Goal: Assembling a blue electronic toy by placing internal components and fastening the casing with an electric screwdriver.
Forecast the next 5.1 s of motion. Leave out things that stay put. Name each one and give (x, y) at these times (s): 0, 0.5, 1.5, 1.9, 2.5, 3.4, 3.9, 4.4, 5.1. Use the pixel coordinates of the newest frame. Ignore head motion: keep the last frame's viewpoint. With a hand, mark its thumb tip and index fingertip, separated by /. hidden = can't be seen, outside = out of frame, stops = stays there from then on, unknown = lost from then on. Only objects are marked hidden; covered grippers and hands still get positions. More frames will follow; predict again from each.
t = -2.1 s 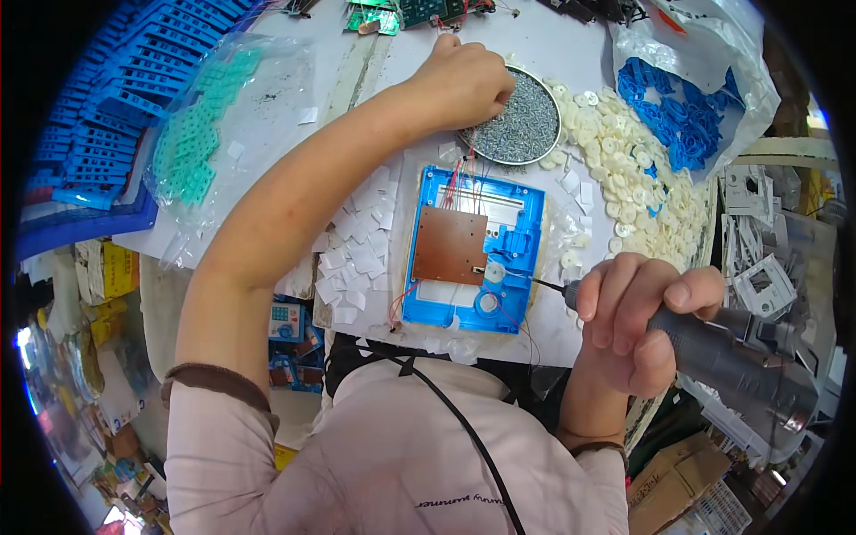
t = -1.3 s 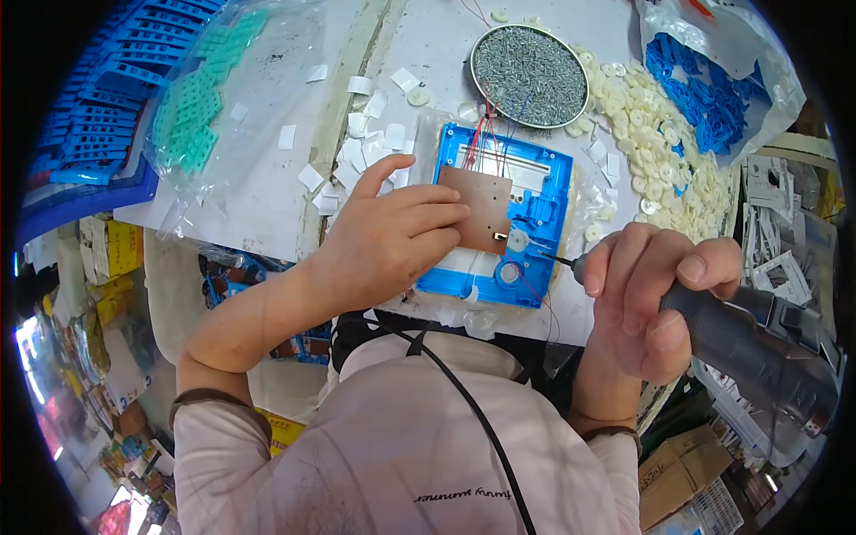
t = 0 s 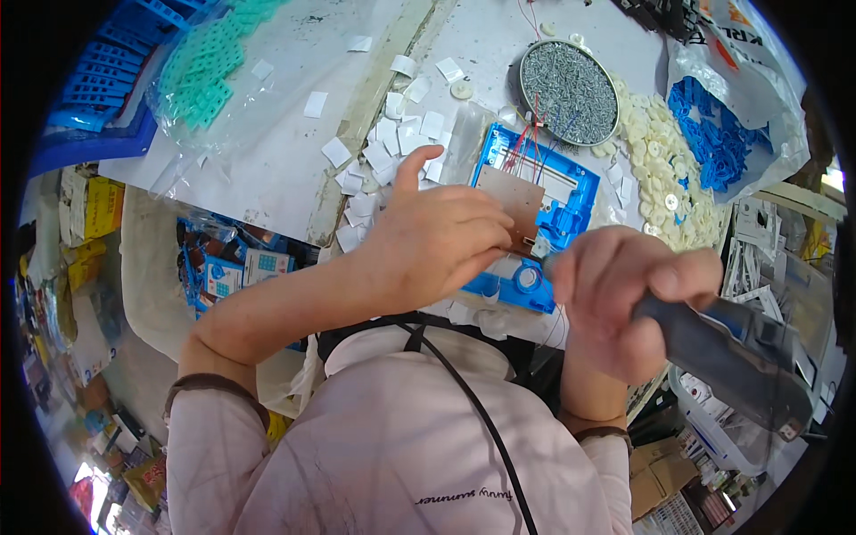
gray electric screwdriver: (709, 350) (731, 319) (744, 326) (719, 301) (669, 240) (772, 272) stops
small switch on red wires: (421, 292) (421, 292) (421, 292) (421, 292) (444, 277) (477, 254) (493, 247) stops
left hand: (483, 254)/(494, 247) (529, 157)/(535, 142) (513, 207)/(515, 204) (482, 227)/(486, 210) (464, 258)/(462, 242) (450, 259)/(472, 255) (473, 253)/(488, 241) (468, 249)/(476, 242) (461, 241)/(478, 240)
right hand: (617, 338)/(652, 284) (666, 296)/(692, 237) (700, 318)/(724, 248) (630, 264)/(650, 189) (489, 174)/(532, 161) (538, 262)/(535, 244) (502, 251)/(507, 238) stops

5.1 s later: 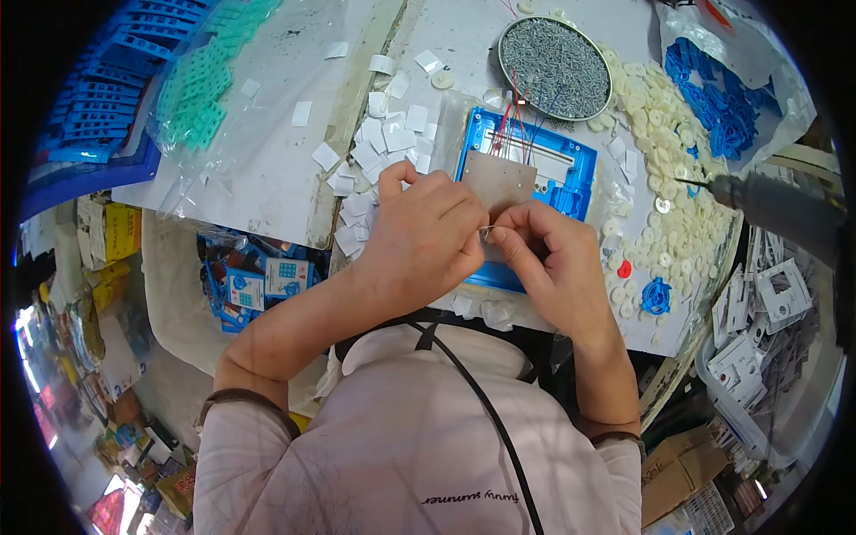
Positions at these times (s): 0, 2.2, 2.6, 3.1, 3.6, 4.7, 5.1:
small switch on red wires: (486, 233) hidden hidden hidden hidden (545, 287) (537, 290)
left hand: (457, 231)/(473, 228) (472, 247)/(472, 237) (425, 264)/(412, 246) (445, 214)/(441, 218) (508, 239)/(504, 229) (434, 265)/(466, 242) (470, 306)/(504, 283)
right hand: (500, 234)/(503, 230) (506, 286)/(494, 251) (500, 292)/(483, 241) (491, 310)/(474, 250) (490, 301)/(489, 255) (541, 296)/(548, 282) (535, 298)/(541, 283)

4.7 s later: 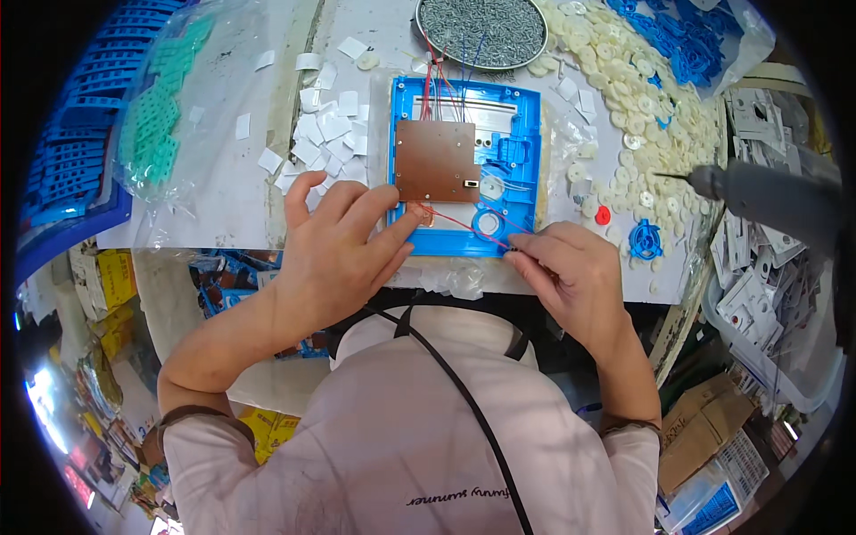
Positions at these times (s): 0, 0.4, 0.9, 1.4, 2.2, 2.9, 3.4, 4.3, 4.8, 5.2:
small black wired switch: (439, 59) (439, 59) (439, 59) (439, 59) (443, 67) (473, 107) (479, 118) (491, 141) (483, 140) (480, 142)
left hand: (393, 245)/(419, 215) (437, 281)/(465, 250) (464, 291)/(495, 259) (475, 281)/(496, 258) (443, 88)/(431, 75) (456, 112)/(460, 104) (459, 138)/(474, 127) (483, 108)/(485, 102) (478, 120)/(478, 111) (480, 125)/(476, 120)
right hand: (511, 258)/(516, 242) (509, 262)/(510, 244) (510, 260)/(505, 242) (518, 254)/(507, 249) (474, 110)/(482, 114) (490, 120)/(490, 105) (499, 155)/(501, 152) (511, 171)/(510, 165) (496, 147)/(504, 135) (501, 164)/(496, 147)

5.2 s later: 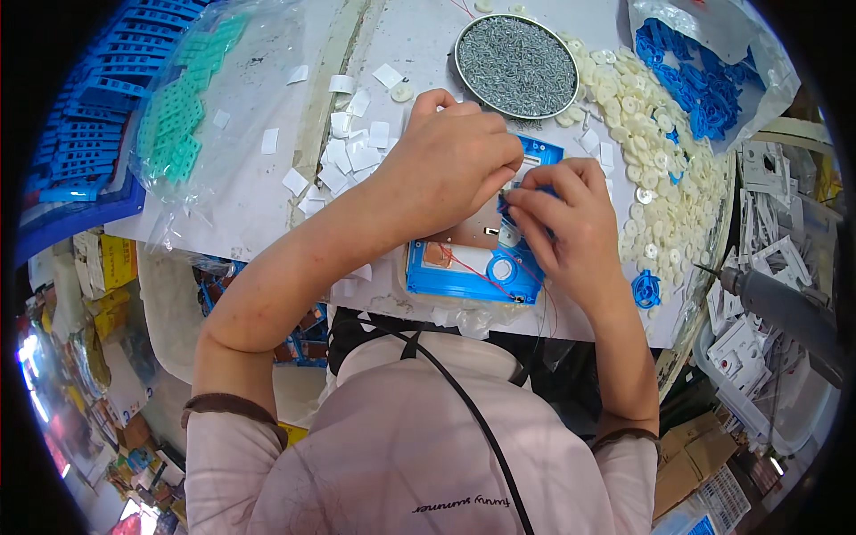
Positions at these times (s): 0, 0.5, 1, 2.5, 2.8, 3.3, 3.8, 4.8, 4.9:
black plastic card slot: hidden hidden hidden hidden hidden hidden outside (506, 221) (495, 221)
left hand: (505, 173)/(502, 167) (501, 174)/(498, 170) (480, 204)/(488, 192) (290, 68)/(282, 69) (143, 57)/(139, 69) outside outside (456, 133)/(446, 122) (458, 134)/(452, 124)
right hand: (520, 212)/(519, 197) (521, 230)/(511, 207) (515, 231)/(511, 210) (520, 240)/(513, 194) (524, 240)/(513, 192) (539, 245)/(537, 191) outside (497, 212)/(528, 201) (492, 204)/(529, 186)

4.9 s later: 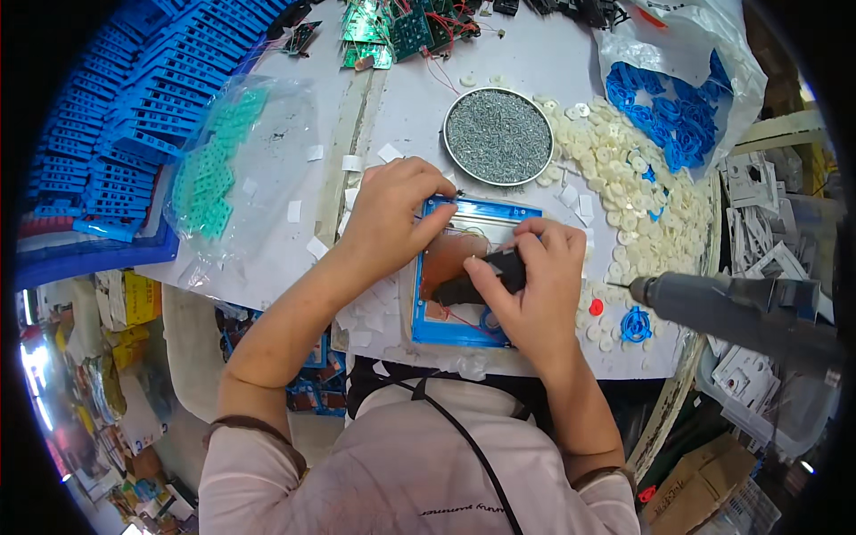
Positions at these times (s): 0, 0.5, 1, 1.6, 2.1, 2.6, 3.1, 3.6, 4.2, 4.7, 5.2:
black plastic card slot: (481, 280) (475, 252) (477, 264) (475, 261) (479, 264) (484, 266) (488, 271) (509, 272) (482, 267) stops
left hand: (447, 206)/(442, 198) (460, 208)/(463, 191) (461, 235)/(455, 225) (458, 242)/(454, 236) (459, 250)/(456, 243) (459, 248)/(460, 243) (466, 260)/(459, 245) (456, 286)/(453, 260) (452, 266)/(460, 252) (469, 245)/(459, 236) (494, 144)/(488, 138)
right hand: (479, 265)/(509, 246) (476, 240)/(490, 210) (505, 287)/(496, 244) (484, 247)/(489, 235) (483, 274)/(481, 229) (500, 288)/(506, 249) (498, 287)/(506, 250) (495, 288)/(490, 257) (506, 297)/(484, 260) (504, 288)/(487, 250) (501, 291)/(503, 245)

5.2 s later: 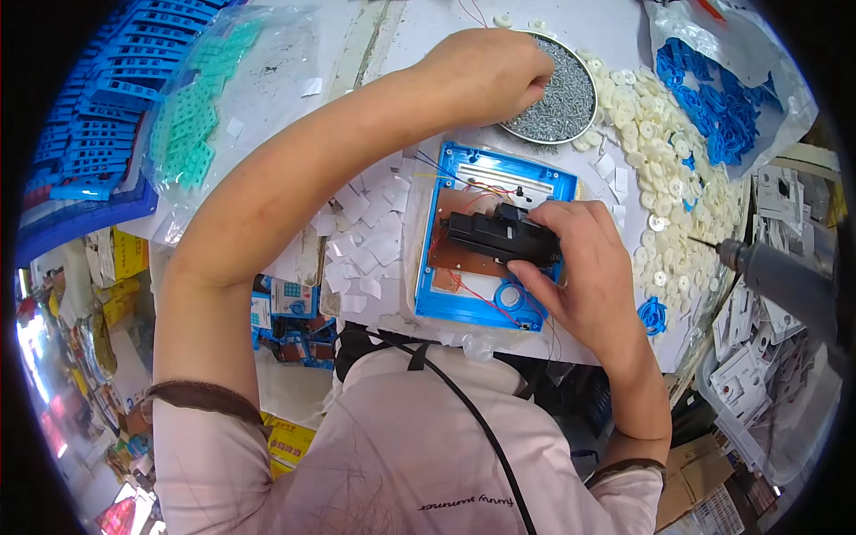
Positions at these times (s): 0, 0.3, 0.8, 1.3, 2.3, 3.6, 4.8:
left hand: (534, 94)/(526, 87) (507, 188)/(501, 178) (480, 214)/(484, 206) (479, 235)/(476, 211) (536, 92)/(528, 87) (514, 198)/(507, 187) (485, 203)/(482, 192)
right hand: (524, 264)/(537, 212) (523, 262)/(542, 214) (522, 259)/(542, 209) (527, 265)/(510, 223) (527, 268)/(535, 215) (534, 269)/(546, 219) (512, 275)/(531, 227)

